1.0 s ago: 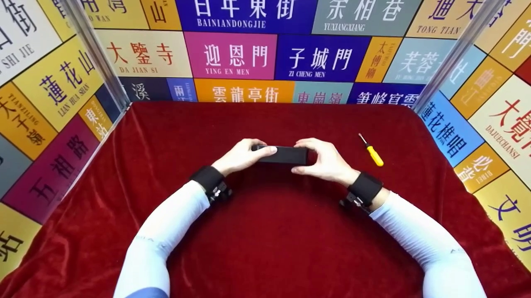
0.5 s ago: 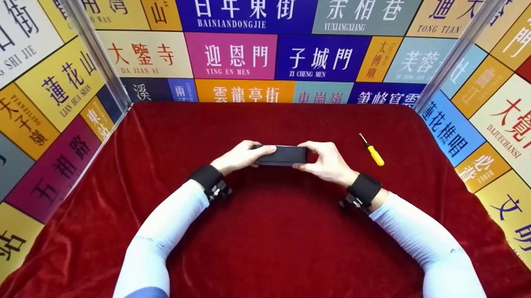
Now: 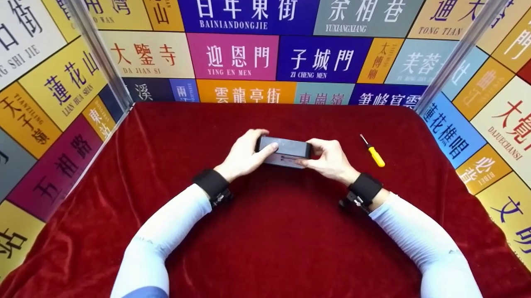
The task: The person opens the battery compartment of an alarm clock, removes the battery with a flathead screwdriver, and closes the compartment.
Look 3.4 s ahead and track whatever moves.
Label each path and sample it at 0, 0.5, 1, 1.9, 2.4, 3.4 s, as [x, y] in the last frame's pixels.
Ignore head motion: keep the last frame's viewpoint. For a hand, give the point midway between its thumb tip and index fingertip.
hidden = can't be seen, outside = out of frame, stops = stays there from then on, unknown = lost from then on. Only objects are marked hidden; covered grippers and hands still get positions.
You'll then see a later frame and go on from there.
black rectangular alarm clock with white face: [284, 152] [286, 150] [287, 152] [283, 153] [282, 156] [283, 163]
left hand: [277, 137] [282, 142] [280, 150] [275, 150] [275, 154] [275, 161]

